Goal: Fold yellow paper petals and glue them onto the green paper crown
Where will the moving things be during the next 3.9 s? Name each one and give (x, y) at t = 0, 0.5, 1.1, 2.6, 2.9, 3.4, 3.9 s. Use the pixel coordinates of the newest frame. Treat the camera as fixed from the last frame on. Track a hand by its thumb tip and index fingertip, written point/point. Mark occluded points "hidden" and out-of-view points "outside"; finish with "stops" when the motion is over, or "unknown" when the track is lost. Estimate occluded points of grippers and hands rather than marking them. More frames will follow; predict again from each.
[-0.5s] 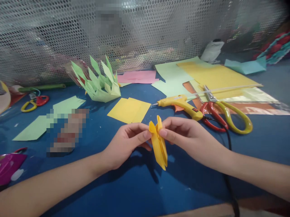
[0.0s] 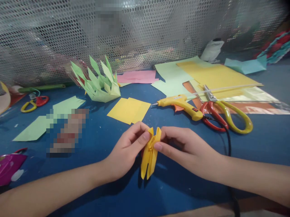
folded yellow paper petals: (150, 152) (149, 165) (151, 161) (148, 129) (149, 131) (153, 133) (155, 140)
left hand: (151, 131)/(148, 142) (153, 137)/(146, 155) (152, 139)/(149, 156) (153, 131)/(149, 128) (154, 136)/(148, 133) (153, 133)/(152, 134) (155, 139)/(149, 142)
right hand: (155, 144)/(161, 152) (151, 151)/(155, 163) (151, 152)/(160, 160) (158, 135)/(151, 130) (158, 134)/(158, 135) (161, 134)/(168, 130) (160, 132)/(161, 131)

